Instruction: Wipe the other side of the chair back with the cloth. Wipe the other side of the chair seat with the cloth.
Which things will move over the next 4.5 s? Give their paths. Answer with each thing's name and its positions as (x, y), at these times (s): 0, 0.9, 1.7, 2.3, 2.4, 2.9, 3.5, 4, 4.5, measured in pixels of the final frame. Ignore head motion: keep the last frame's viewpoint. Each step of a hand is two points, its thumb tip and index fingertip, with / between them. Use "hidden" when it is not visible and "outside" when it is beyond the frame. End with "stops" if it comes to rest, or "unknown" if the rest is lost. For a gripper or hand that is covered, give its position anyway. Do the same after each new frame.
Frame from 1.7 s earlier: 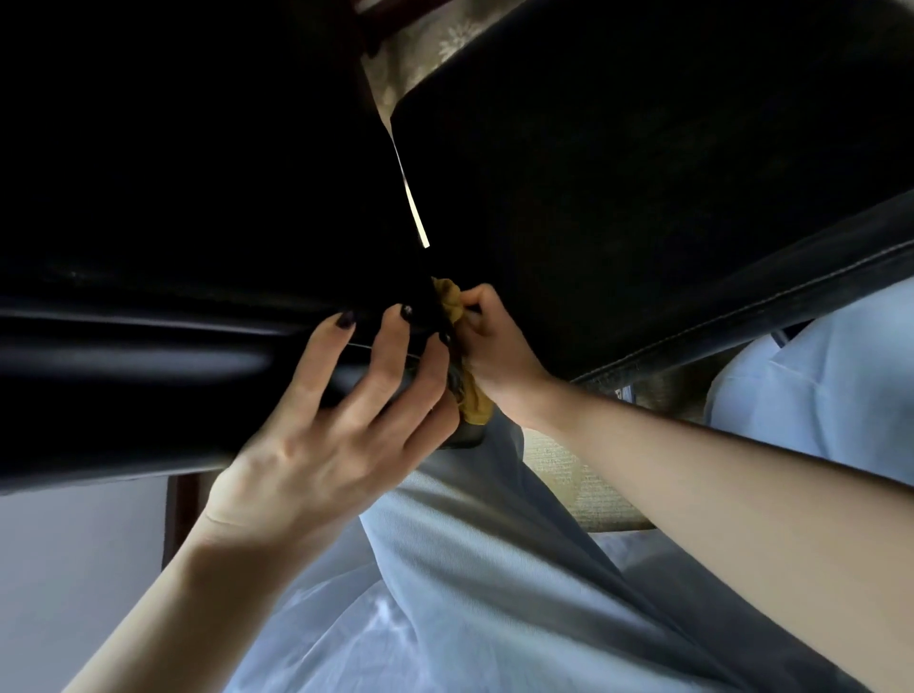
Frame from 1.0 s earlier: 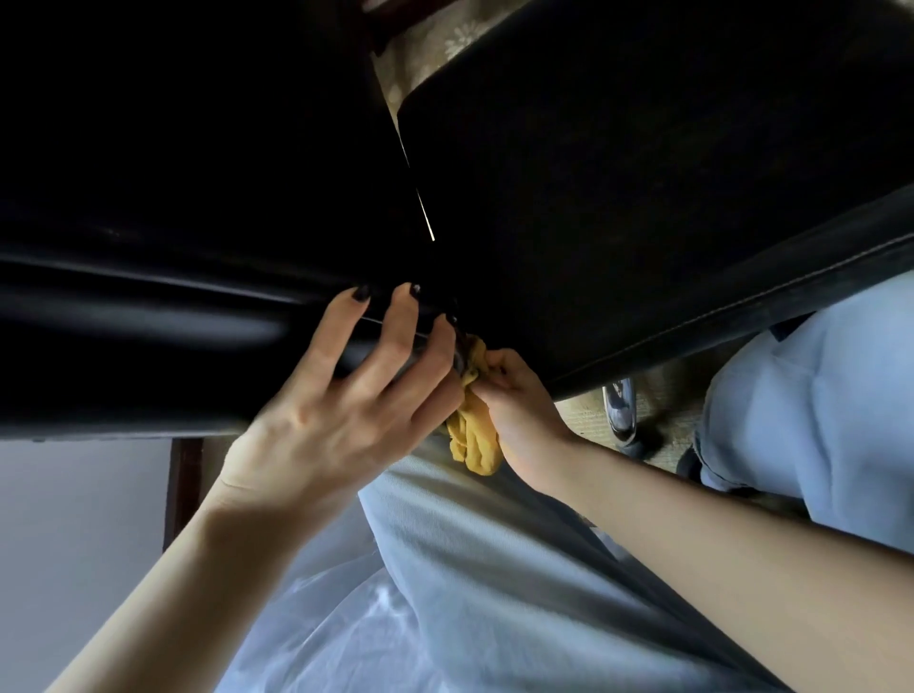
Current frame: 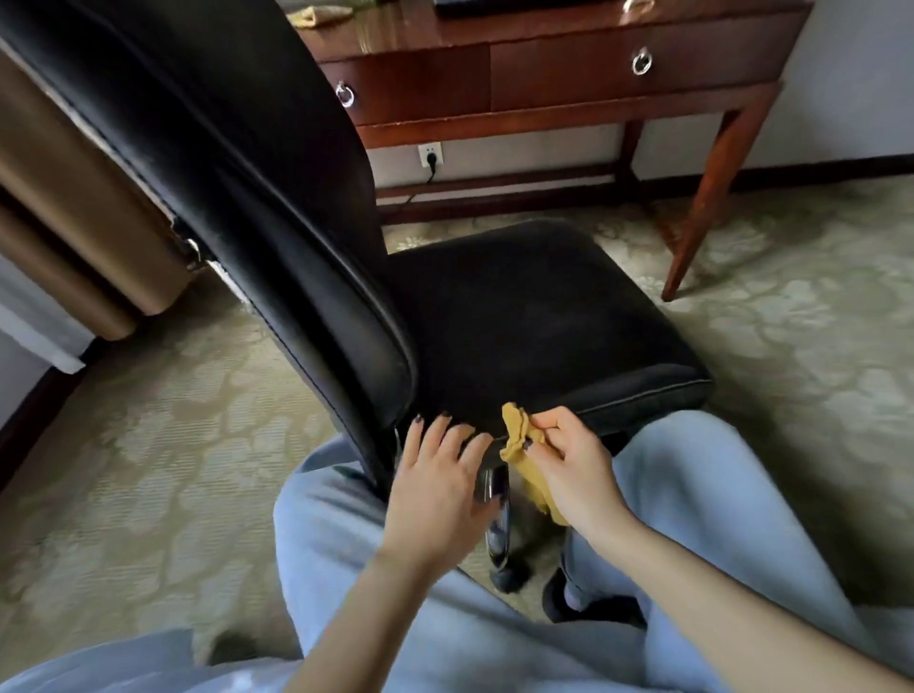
yellow cloth: (527, 457) (525, 479) (518, 513) (466, 392) (477, 396) (541, 401) (483, 405) (523, 437) (565, 384)
left hand: (502, 506)/(488, 447) (506, 459)/(518, 469) (485, 478)/(498, 474) (445, 466)/(431, 416) (443, 474)/(425, 416) (446, 473)/(424, 418) (427, 476)/(416, 411) stops
right hand: (526, 439)/(519, 434) (522, 468)/(523, 424) (517, 484)/(511, 484) (469, 397)/(463, 384) (457, 430)/(441, 406) (546, 426)/(522, 413) (457, 428)/(446, 401) (555, 464)/(508, 461) (567, 395)/(554, 385)

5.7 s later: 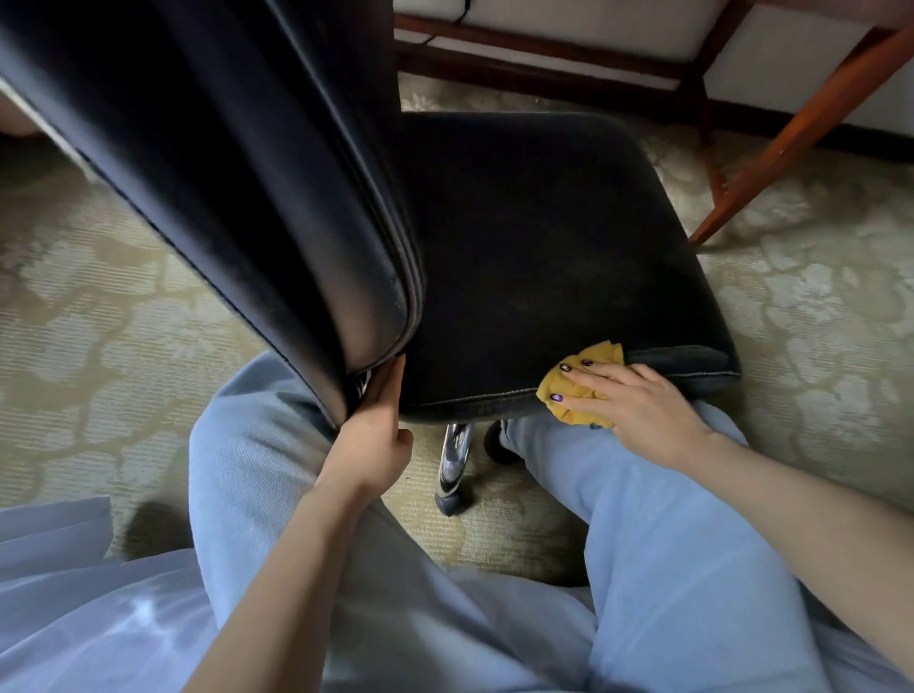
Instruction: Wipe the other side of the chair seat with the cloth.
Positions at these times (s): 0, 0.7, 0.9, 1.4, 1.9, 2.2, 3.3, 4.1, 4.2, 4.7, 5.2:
yellow cloth: (578, 381) (462, 401) (482, 405) (573, 400) (446, 393) (445, 404) (699, 342) (538, 370) (555, 368) (701, 346) (642, 361)
black leather office chair: (471, 257) (473, 250) (471, 247) (475, 257) (473, 255) (472, 248) (480, 250) (496, 248) stops
left hand: (399, 426)/(399, 344) (386, 427)/(395, 349) (385, 426)/(397, 350) (392, 424)/(399, 350) (395, 424)/(397, 348) (384, 428)/(396, 353) (494, 410)/(487, 345) (493, 421)/(485, 350) (489, 421)/(485, 351) (488, 422)/(484, 352) (476, 413)/(482, 352)
right hand: (620, 428)/(561, 398) (458, 470)/(433, 455) (488, 432)/(462, 435) (603, 439)/(559, 429) (453, 423)/(439, 437) (479, 402)/(448, 400) (711, 347)/(706, 325) (559, 420)/(534, 374) (585, 411)/(556, 371) (713, 356)/(709, 328) (645, 381)/(645, 345)

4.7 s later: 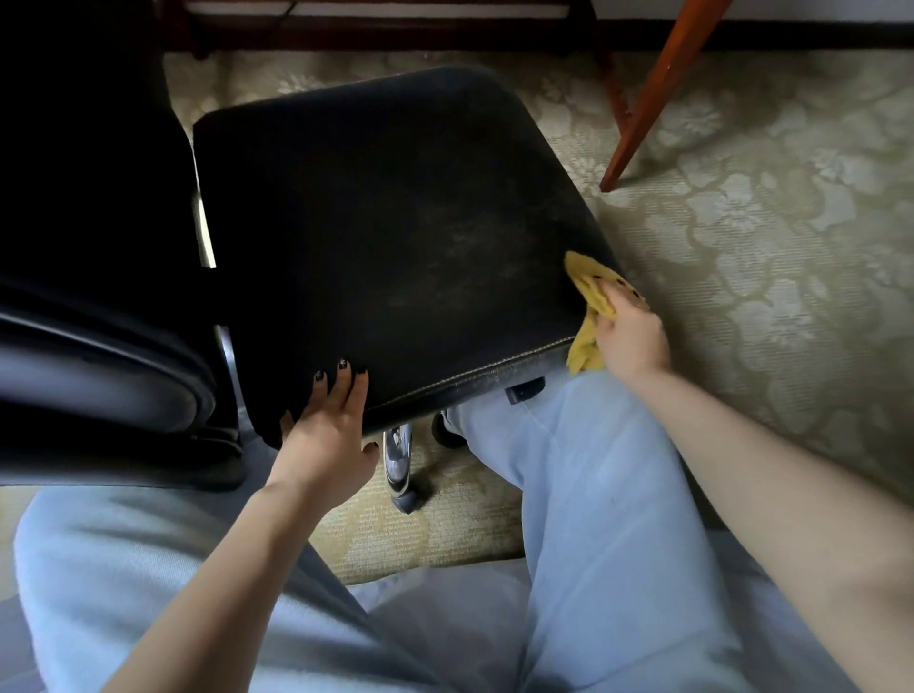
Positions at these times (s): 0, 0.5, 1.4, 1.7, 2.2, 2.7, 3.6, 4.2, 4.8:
yellow cloth: (593, 300) (530, 332) (602, 312) (614, 315) (514, 349) (425, 402) (613, 313) (471, 365) (499, 383)
left hand: (377, 435)/(359, 361) (362, 429)/(359, 361) (350, 433)/(357, 362) (348, 435)/(357, 361) (367, 430)/(358, 360) (362, 440)/(356, 362) (363, 445)/(358, 364) (368, 441)/(359, 362) (360, 444)/(357, 363)
right hand: (604, 309)/(598, 280) (535, 353)/(532, 314) (622, 322)/(609, 286) (624, 321)/(635, 294) (512, 379)/(517, 330) (441, 422)/(418, 381) (609, 341)/(619, 302) (470, 400)/(465, 345) (546, 409)/(505, 359)

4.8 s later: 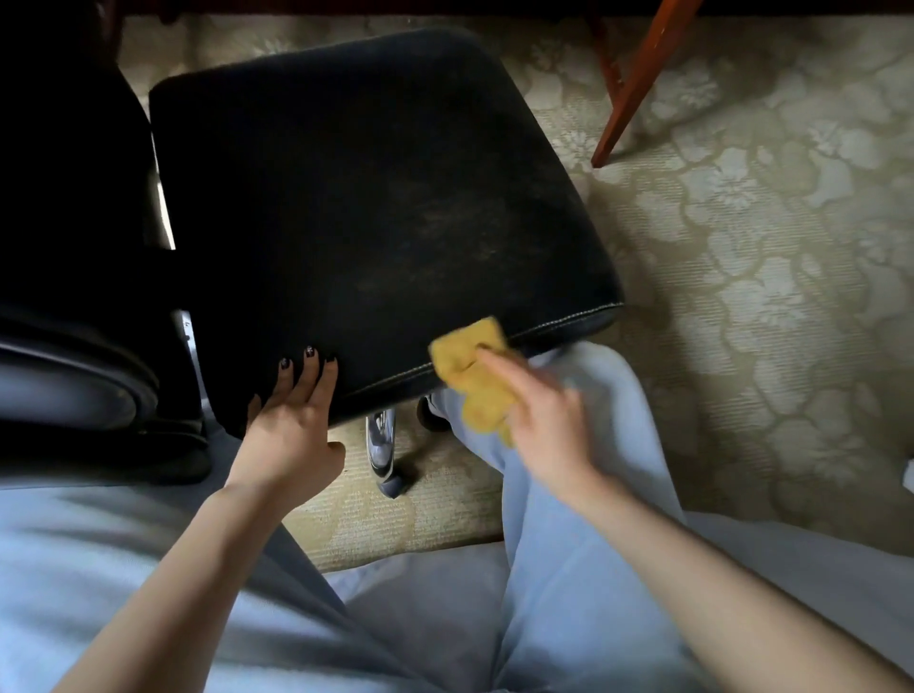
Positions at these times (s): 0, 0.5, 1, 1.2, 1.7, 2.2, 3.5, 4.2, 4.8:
yellow cloth: (474, 370) (612, 295) (501, 333) (450, 351) (369, 408) (635, 298) (345, 430) (591, 293) (461, 347)
black leather office chair: (296, 221) (294, 225) (286, 227) (285, 225) (289, 227) (289, 228) (288, 226) (288, 236) (278, 232)
right hand: (522, 397)/(481, 346) (608, 330)/(620, 284) (488, 376)/(496, 315) (439, 395)/(442, 332) (392, 429)/(365, 394) (663, 319)/(645, 270) (374, 454)/(332, 428) (593, 312)/(584, 293) (437, 394)/(453, 336)

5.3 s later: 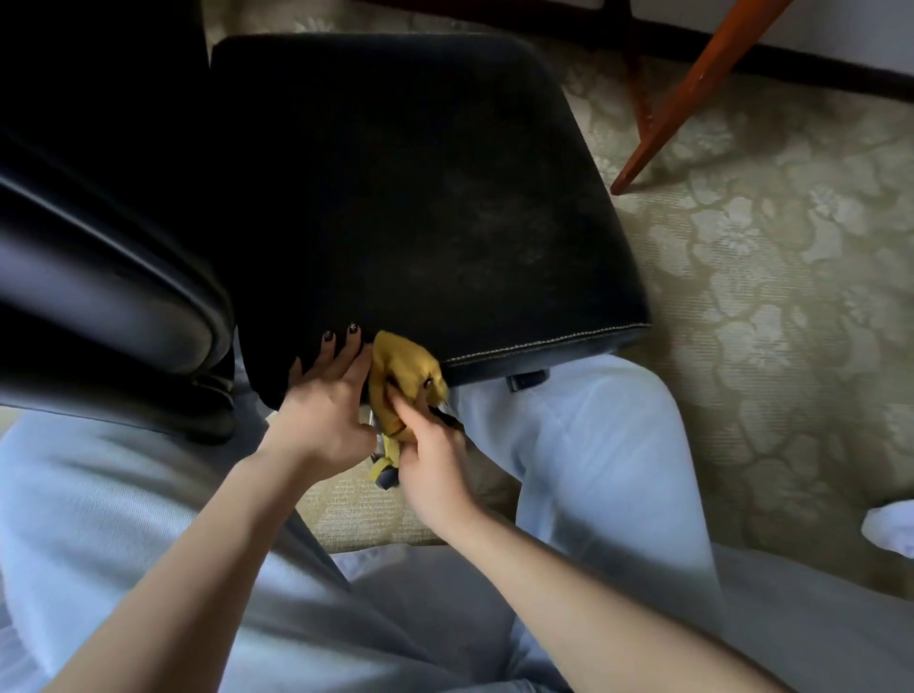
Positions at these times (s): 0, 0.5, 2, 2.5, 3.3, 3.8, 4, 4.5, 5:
yellow cloth: (401, 383) (597, 292) (579, 274) (423, 299) (501, 239) (578, 274) (546, 302) (405, 264) (568, 232)
left hand: (371, 422)/(373, 329) (359, 409)/(370, 327) (365, 411)/(369, 325) (366, 407)/(373, 326) (354, 412)/(368, 327) (365, 407)/(369, 326) (368, 406)/(371, 327) (369, 412)/(372, 327) (361, 410)/(371, 327)
right hand: (409, 442)/(387, 385) (605, 331)/(591, 284) (575, 305)/(562, 280) (423, 337)/(408, 317) (515, 269)/(492, 234) (572, 304)/(561, 276) (528, 334)/(524, 305) (402, 297)/(396, 255) (567, 264)/(558, 229)

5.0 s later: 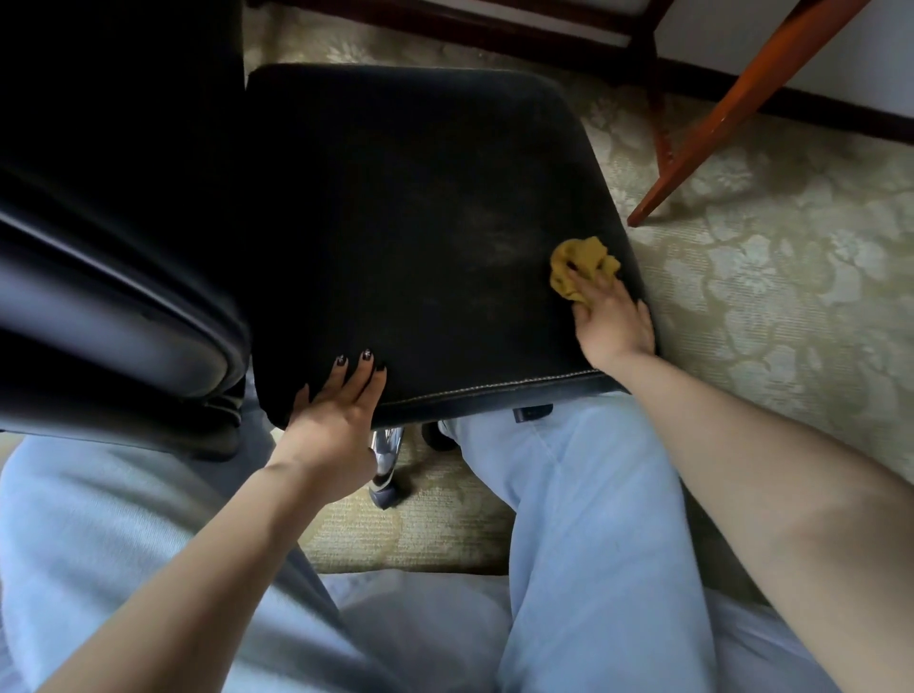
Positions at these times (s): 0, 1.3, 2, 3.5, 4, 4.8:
yellow cloth: (583, 269) (464, 315) (571, 276) (497, 236) (615, 250) (532, 331)
right hand: (580, 301)/(573, 265) (445, 341)/(431, 303) (576, 309)/(561, 276) (494, 267)/(488, 228) (600, 272)/(603, 239) (509, 366)/(508, 332)

